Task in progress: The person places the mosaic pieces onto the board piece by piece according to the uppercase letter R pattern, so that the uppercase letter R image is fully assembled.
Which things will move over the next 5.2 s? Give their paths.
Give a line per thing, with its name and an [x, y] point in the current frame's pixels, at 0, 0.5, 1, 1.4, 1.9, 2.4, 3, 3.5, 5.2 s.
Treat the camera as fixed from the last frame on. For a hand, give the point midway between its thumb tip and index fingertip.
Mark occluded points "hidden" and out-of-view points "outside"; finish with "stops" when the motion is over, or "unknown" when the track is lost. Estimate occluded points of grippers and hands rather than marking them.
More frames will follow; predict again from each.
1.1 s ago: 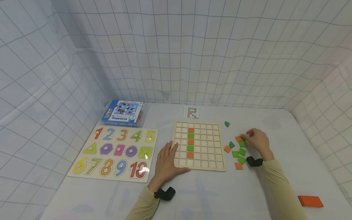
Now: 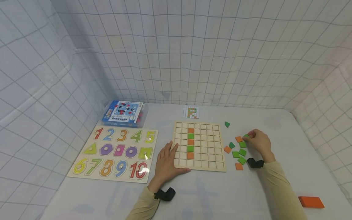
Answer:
light green square tile: [246, 136] [241, 136] [209, 145] [192, 157] [189, 163] stops
right hand: [241, 137] [235, 137] [204, 146] [187, 157] [185, 162] [185, 163] [186, 163] [204, 146] [237, 146]

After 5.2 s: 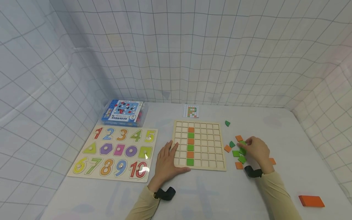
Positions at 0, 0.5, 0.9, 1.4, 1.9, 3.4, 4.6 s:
light green square tile: [242, 143] [242, 143] [244, 143] [245, 142] [241, 139] [197, 130] [197, 130]
right hand: [237, 145] [238, 145] [239, 145] [239, 144] [237, 140] [192, 130] [201, 124]

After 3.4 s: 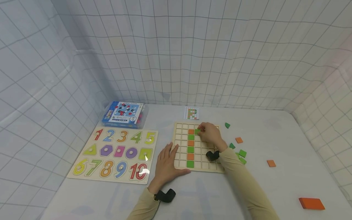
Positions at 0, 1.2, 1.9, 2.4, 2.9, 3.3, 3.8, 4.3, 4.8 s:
orange square tile: [239, 140] [239, 140] [239, 140] [239, 140] [239, 140] [240, 139] [233, 135] [213, 129] [205, 132]
right hand: [192, 131] [201, 126] [232, 127] [234, 137] [234, 141] [233, 141] [227, 135] [206, 131] [199, 131]

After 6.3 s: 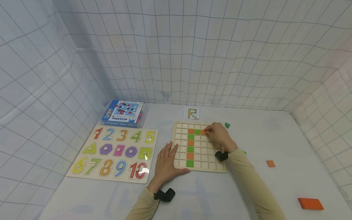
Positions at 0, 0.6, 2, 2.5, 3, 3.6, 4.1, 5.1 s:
dark green quarter-circle tile: [227, 125] hidden [229, 129] [231, 132] [232, 133] [225, 130] [210, 132] [209, 133]
right hand: [199, 132] [210, 123] [223, 129] [226, 132] [228, 133] [219, 131] [205, 132] [205, 133]

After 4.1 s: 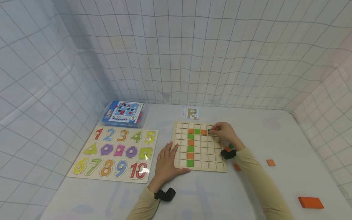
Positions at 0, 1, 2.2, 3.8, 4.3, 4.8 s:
right hand: [205, 131] [205, 133] [225, 134] [236, 152] stops

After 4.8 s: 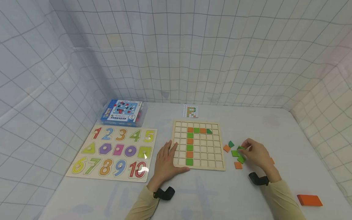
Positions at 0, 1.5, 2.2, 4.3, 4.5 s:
light green square tile: [240, 147] [209, 137] stops
right hand: [235, 149] [205, 135] [205, 136] [226, 144] [226, 145]

